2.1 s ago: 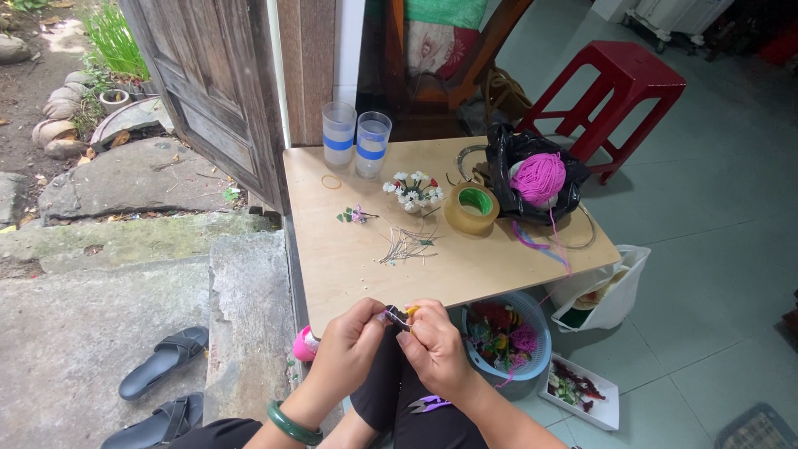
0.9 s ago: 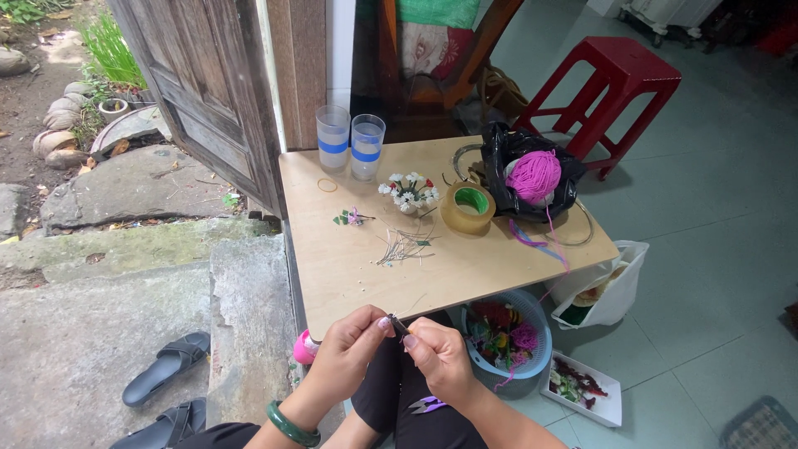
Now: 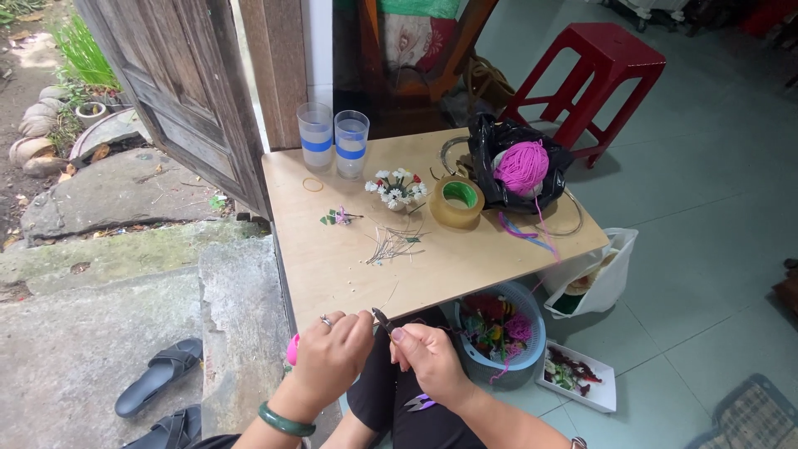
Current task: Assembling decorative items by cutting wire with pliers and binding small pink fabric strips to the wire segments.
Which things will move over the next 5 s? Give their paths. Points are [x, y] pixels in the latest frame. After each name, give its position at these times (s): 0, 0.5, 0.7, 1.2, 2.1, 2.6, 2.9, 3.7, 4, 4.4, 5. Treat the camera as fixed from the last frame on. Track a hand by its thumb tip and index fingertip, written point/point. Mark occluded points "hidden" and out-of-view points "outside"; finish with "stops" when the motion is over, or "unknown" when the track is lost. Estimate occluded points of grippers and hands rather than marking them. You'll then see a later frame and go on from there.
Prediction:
yellow-handled pliers: [388, 326] [384, 339] [381, 334] [381, 333] [385, 342] [401, 324] [394, 332] [394, 328] [391, 323] [385, 335] [398, 329]
pink flower on wire stem: [377, 317] [370, 350] [364, 327] [363, 325] [370, 339] [360, 339] [369, 338] [367, 337] [368, 336] [367, 340] [375, 336]
left hand: [367, 324]/[365, 322] [369, 351]/[370, 366] [365, 342]/[362, 341] [373, 343]/[357, 333] [366, 346]/[370, 358] [358, 346]/[359, 357] [365, 341]/[375, 347] [363, 337]/[370, 349] [360, 334]/[370, 345] [362, 335]/[368, 348] [369, 336]/[381, 355]
right hand: [396, 329]/[402, 365] [391, 349]/[400, 366] [389, 342]/[375, 355] [387, 344]/[375, 355] [393, 348]/[409, 377] [412, 325]/[408, 355] [401, 334]/[402, 363] [397, 334]/[421, 357] [396, 330]/[411, 352] [389, 347]/[405, 365] [404, 337]/[425, 357]

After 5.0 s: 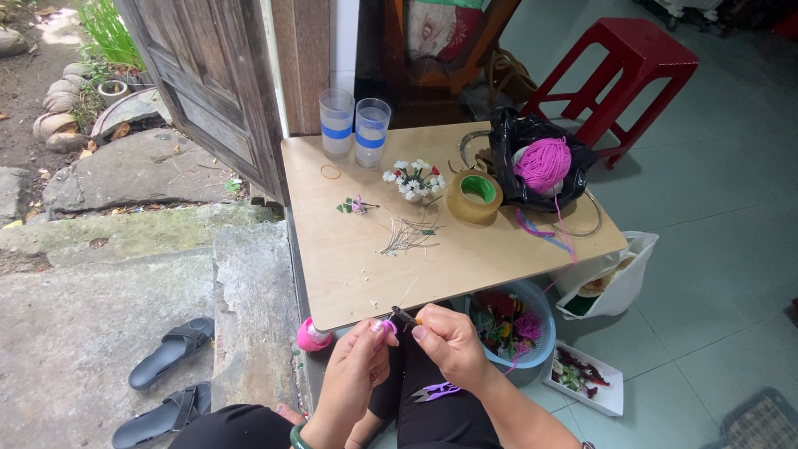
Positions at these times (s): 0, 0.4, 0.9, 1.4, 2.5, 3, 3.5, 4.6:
yellow-handled pliers: [410, 319] [414, 322] [414, 321] [416, 315] [454, 253] stops
pink flower on wire stem: [387, 326] [382, 329] [379, 328] [386, 318] [337, 281] [317, 277] [298, 279] [401, 311]
left hand: [381, 324]/[391, 344] [398, 331]/[386, 304] [388, 332]/[381, 317] [387, 323]/[381, 310] [335, 285]/[334, 291] [315, 277]/[315, 280] [296, 280]/[296, 282] [400, 313]/[404, 320]
right hand: [415, 327]/[435, 349] [416, 332]/[442, 350] [417, 329]/[443, 350] [419, 322]/[445, 348] [443, 265]/[456, 263] [531, 299]/[529, 293] [486, 327]/[482, 324] [450, 315]/[446, 311]

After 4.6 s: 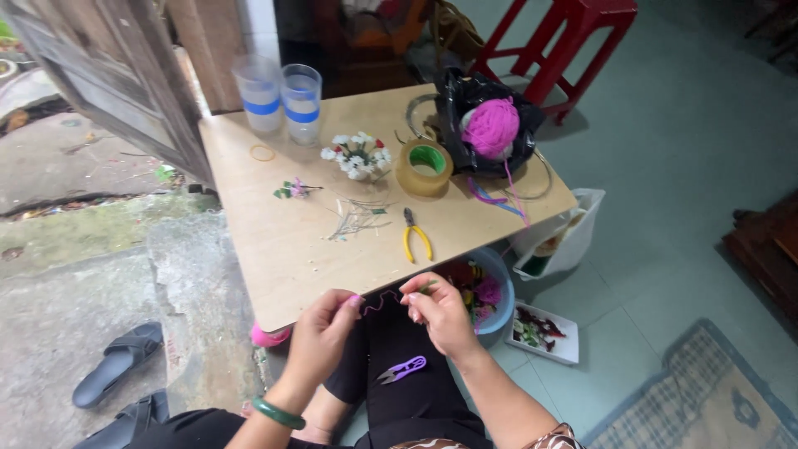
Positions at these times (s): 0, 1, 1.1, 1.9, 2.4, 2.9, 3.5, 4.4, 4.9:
pink flower on wire stem: [357, 299] [347, 317] [341, 310] [356, 303] [358, 302] [349, 303] [354, 307] [349, 309] [357, 311]
green floral tape strip: [425, 288] [360, 314] [355, 321] [360, 308] [361, 299] [351, 301] [356, 305] stops
left hand: [356, 301]/[362, 308] [343, 319]/[351, 327] [337, 308]/[348, 313] [354, 309]/[362, 300] [355, 315]/[360, 292] [342, 304]/[352, 297] [348, 308]/[351, 307] [349, 310]/[354, 305] [355, 311]/[352, 311]
right hand: [410, 296]/[405, 291] [360, 324]/[356, 326] [362, 319]/[363, 323] [365, 307]/[363, 308] [365, 298]/[365, 301] [356, 302]/[351, 300] [362, 307]/[357, 309] [360, 307]/[372, 304] [368, 308]/[364, 308]

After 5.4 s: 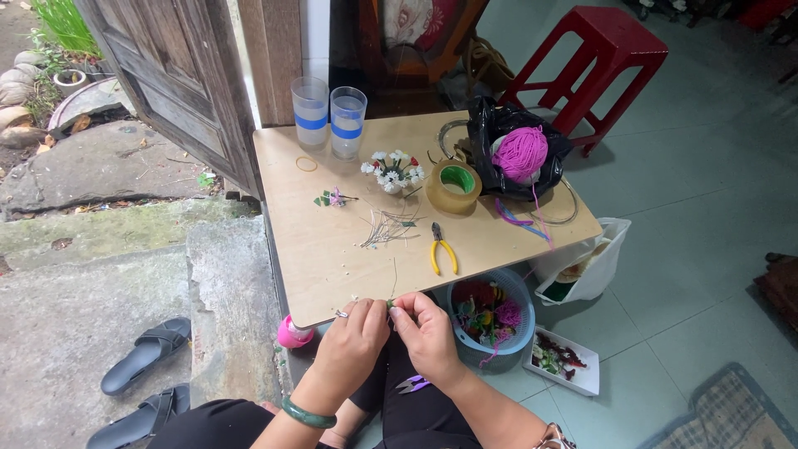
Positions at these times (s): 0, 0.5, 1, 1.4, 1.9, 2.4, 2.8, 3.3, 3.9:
pink flower on wire stem: [390, 303] [382, 317] [391, 303] [389, 310] [387, 329] [394, 308] [389, 316] [393, 342] [393, 325]
green floral tape strip: [391, 304] [387, 313] [392, 304] [390, 308] [392, 325] [392, 320] [392, 316] hidden hidden
left hand: [379, 312]/[382, 314] [381, 316]/[381, 326] [375, 317]/[383, 298] [382, 316]/[386, 314] [389, 332]/[382, 341] [385, 323]/[387, 313] [382, 324]/[382, 321] [400, 349]/[396, 351] [392, 321]/[381, 331]
right hand: [394, 309]/[393, 314] [391, 315]/[391, 315] [394, 307]/[394, 310] [395, 308]/[395, 313] [393, 328]/[387, 316] [396, 309]/[401, 319] [396, 319]/[398, 320] [401, 335]/[402, 339] [397, 325]/[400, 331]

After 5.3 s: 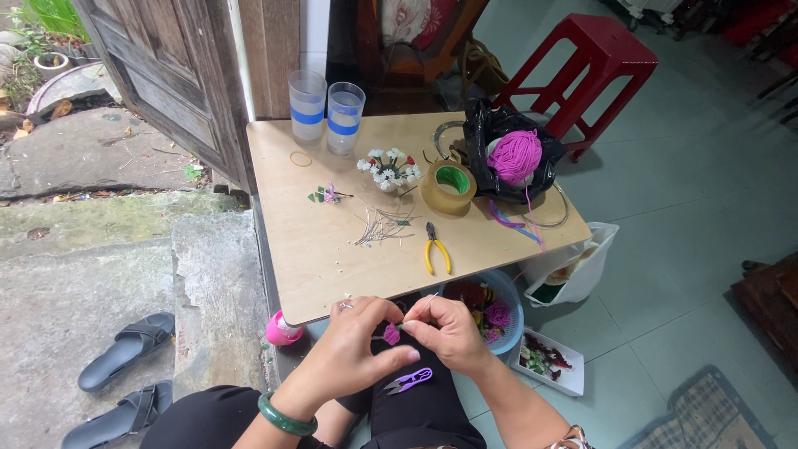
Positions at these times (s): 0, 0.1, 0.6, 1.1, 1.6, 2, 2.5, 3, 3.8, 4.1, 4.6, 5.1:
pink flower on wire stem: [391, 333] [392, 329] [389, 327] [400, 329] [393, 337] [399, 329] [401, 331] [387, 328] [406, 321] [407, 321] [404, 322] [402, 317]
left hand: [416, 356]/[399, 328] [399, 334]/[393, 332] [399, 332]/[390, 334] [402, 334]/[392, 339] [405, 346]/[406, 332] [404, 335]/[386, 341] [403, 338]/[395, 348] [406, 336]/[395, 319] [394, 318]/[390, 328] [377, 329]/[391, 336] [391, 320]/[386, 336] [414, 347]/[394, 317]
right hand: [406, 324]/[407, 324] [406, 326]/[405, 326] [413, 312]/[402, 315] [408, 324]/[399, 310] [408, 323]/[412, 328] [408, 325]/[401, 319] [408, 325]/[414, 324] [409, 317]/[415, 320] [409, 323]/[419, 322] [412, 320]/[417, 317] [413, 325]/[421, 323] [416, 310]/[421, 314]

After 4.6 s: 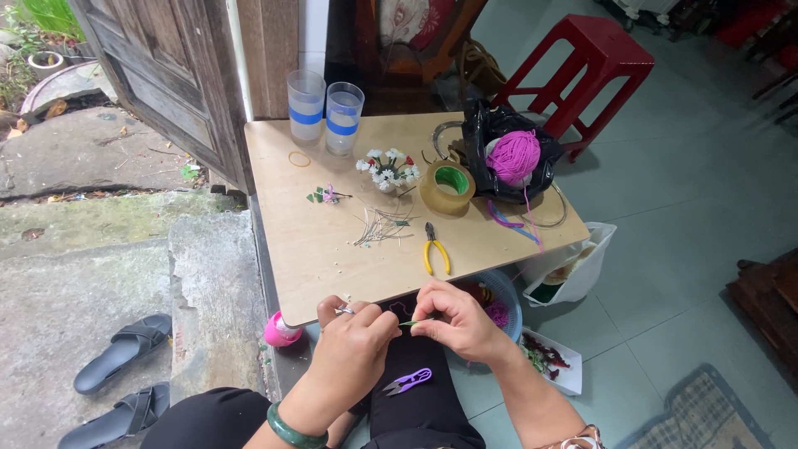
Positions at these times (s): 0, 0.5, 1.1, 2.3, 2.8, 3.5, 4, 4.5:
left hand: [389, 322]/[385, 339] [413, 349]/[393, 319] [410, 340]/[382, 315] [391, 326]/[385, 332] [370, 331]/[382, 342] [375, 343]/[389, 334] [392, 323]/[390, 326] [393, 329]/[395, 330]
right hand: [411, 327]/[420, 325] [414, 312]/[419, 316] [414, 316]/[418, 318] [421, 320]/[426, 322] [409, 332]/[415, 329] [404, 327]/[406, 322] [402, 321]/[403, 325] [404, 320]/[406, 330]

